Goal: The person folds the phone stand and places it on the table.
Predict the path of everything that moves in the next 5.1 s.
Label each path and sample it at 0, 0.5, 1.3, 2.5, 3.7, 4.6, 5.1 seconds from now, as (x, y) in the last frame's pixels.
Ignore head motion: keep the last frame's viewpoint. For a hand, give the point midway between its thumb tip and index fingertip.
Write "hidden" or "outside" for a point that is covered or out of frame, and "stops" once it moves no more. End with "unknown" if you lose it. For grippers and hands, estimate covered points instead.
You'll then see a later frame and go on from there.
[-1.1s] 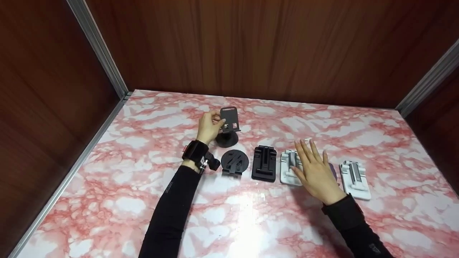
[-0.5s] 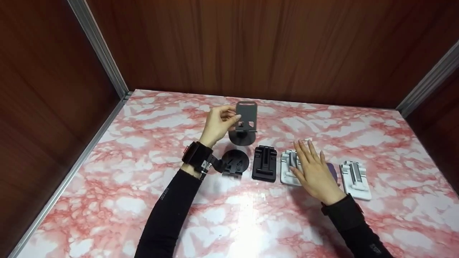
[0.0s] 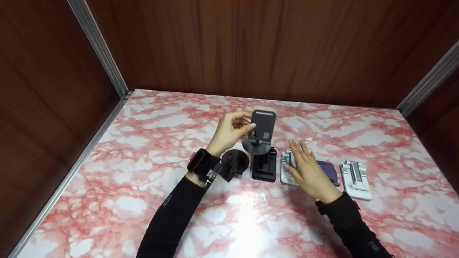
dark gray folding phone stand: (261, 132) (272, 145) (276, 155) (281, 153) stops
left hand: (259, 119) (270, 133) (274, 147) (275, 146) (275, 150) (276, 142) (278, 140)
right hand: (291, 151) (286, 146) (284, 152) (289, 147) (299, 143) (296, 143) (294, 143)

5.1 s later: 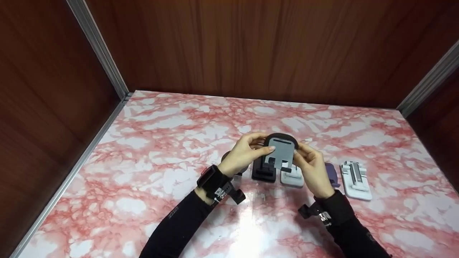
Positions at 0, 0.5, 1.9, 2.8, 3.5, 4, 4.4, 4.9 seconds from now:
dark gray folding phone stand: (280, 152) (279, 153) (278, 155) (273, 155) (256, 148) (232, 149) (212, 148) (205, 155)
left hand: (277, 140) (276, 141) (275, 145) (273, 145) (254, 136) (230, 138) (210, 139) (204, 145)
right hand: (293, 144) (291, 146) (289, 147) (289, 146) (292, 146) (297, 149) (301, 151) (305, 150)

